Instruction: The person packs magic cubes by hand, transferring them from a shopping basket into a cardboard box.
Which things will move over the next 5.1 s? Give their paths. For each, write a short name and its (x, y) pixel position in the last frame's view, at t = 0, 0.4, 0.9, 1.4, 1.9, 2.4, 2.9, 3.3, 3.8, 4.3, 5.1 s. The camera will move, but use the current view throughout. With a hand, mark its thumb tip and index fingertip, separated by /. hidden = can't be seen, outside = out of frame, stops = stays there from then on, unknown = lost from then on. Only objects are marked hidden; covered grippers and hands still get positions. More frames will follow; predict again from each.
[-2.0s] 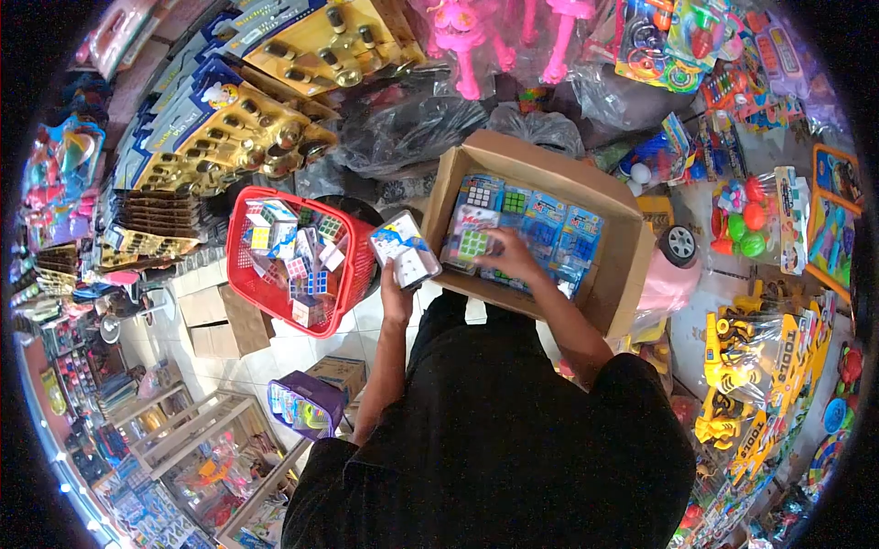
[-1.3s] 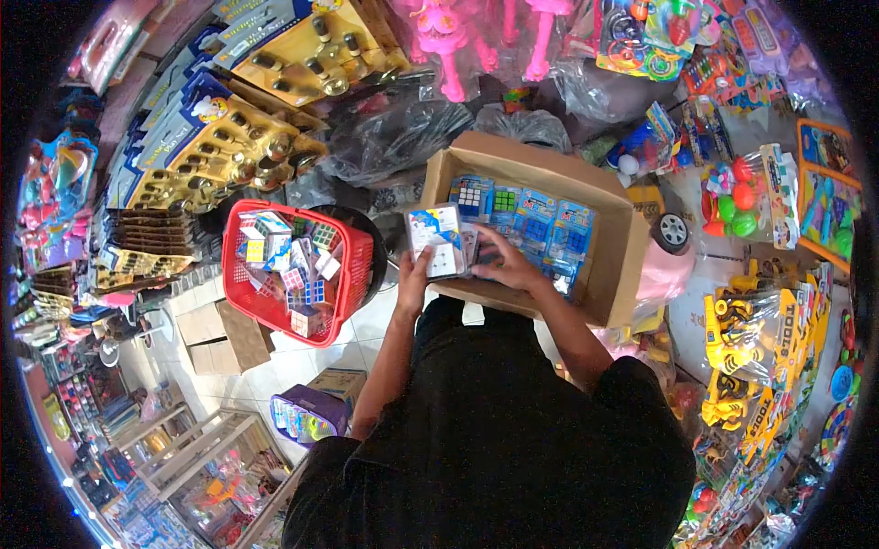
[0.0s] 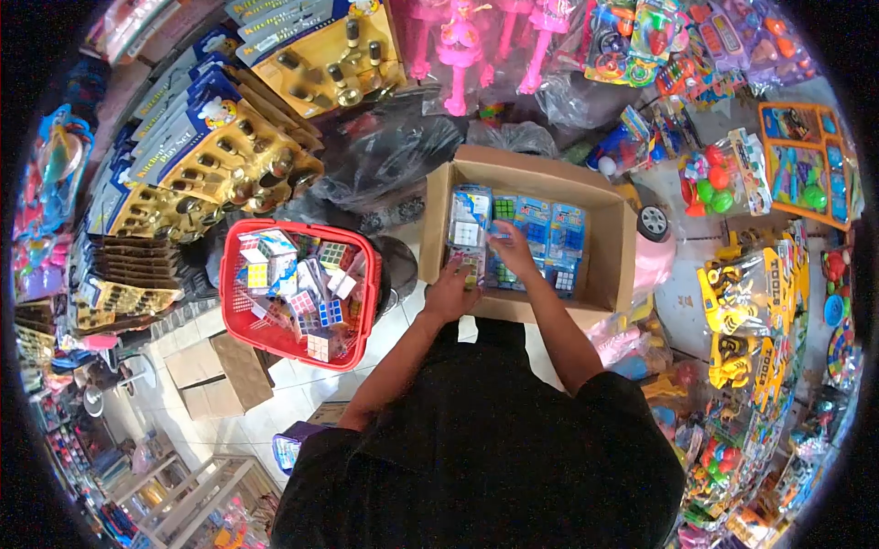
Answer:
red Magic cube pack: hidden hidden hidden hidden (296, 298) (296, 298) (296, 298) (297, 295) (291, 287) (262, 292) (267, 277)
red Magic cube pack: hidden hidden hidden hidden hidden hidden hidden hidden hidden (321, 298) (247, 292)
left hand: (477, 291)/(468, 267) (463, 305)/(461, 300) (443, 355)/(434, 351) (415, 389)/(409, 386) (364, 386)/(362, 383) (323, 389)/(326, 387) (262, 345)/(274, 336) (265, 326)/(278, 321) (256, 316)/(262, 296) (232, 312)/(240, 299) (225, 295)/(236, 279)
right hand: (489, 240)/(493, 225) (486, 335)/(484, 327) (484, 361)/(483, 359) (490, 375)/(490, 373) (449, 378)/(450, 375) (359, 383)/(360, 381) (304, 324)/(311, 314) (317, 314)/(321, 298) (291, 313)/(295, 292) (308, 318)/(335, 296) (262, 320)/(266, 311)

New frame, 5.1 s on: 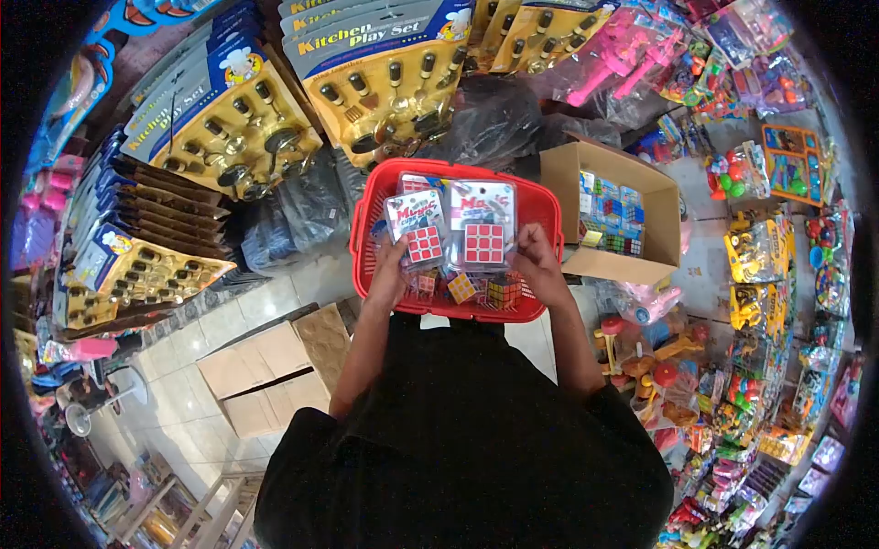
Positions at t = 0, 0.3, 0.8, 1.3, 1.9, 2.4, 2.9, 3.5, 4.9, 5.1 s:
red Magic cube pack: (482, 225) (417, 231) (322, 235) (327, 239) (408, 232) (585, 308) (610, 333) (644, 283) (608, 191) (612, 197)
white cube pack with blue and yellow stripe: hidden hidden (406, 238) (406, 244) (510, 309) (664, 387) (706, 397) (717, 315) (627, 223) (630, 221)
left hand: (405, 239)/(406, 223) (397, 254)/(393, 222) (303, 266)/(318, 239) (300, 268)/(327, 240) (385, 259)/(392, 232) (572, 335)/(563, 296) (599, 356)/(595, 330) (638, 298)/(637, 279) (611, 203)/(597, 191) (617, 209)/(599, 196)
right hand: (507, 256)/(521, 244) (447, 264)/(452, 241) (429, 249)/(449, 218) (446, 248)/(442, 234) (538, 294)/(533, 284) (632, 336)/(626, 337) (662, 372)/(664, 345) (672, 328)/(668, 320) (607, 244)/(608, 228) (610, 242)/(611, 226)

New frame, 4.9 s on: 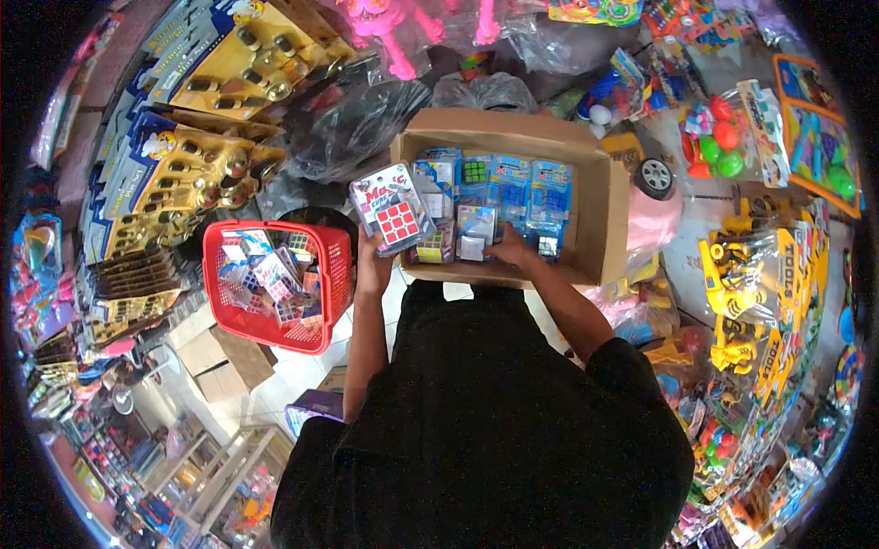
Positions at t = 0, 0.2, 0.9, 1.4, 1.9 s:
red Magic cube pack: hidden hidden (442, 202) (421, 223) (464, 227)
red Magic cube pack: (391, 210) (404, 216) (514, 176) (473, 168) (474, 168)
left hand: (376, 234)/(379, 212) (389, 239)/(388, 216) (441, 213)/(432, 202) (418, 235)/(410, 221) (456, 234)/(445, 221)
right hand: (483, 249)/(500, 224) (488, 246)/(503, 221) (518, 195)/(524, 183) (473, 182)/(488, 173) (496, 208)/(501, 189)

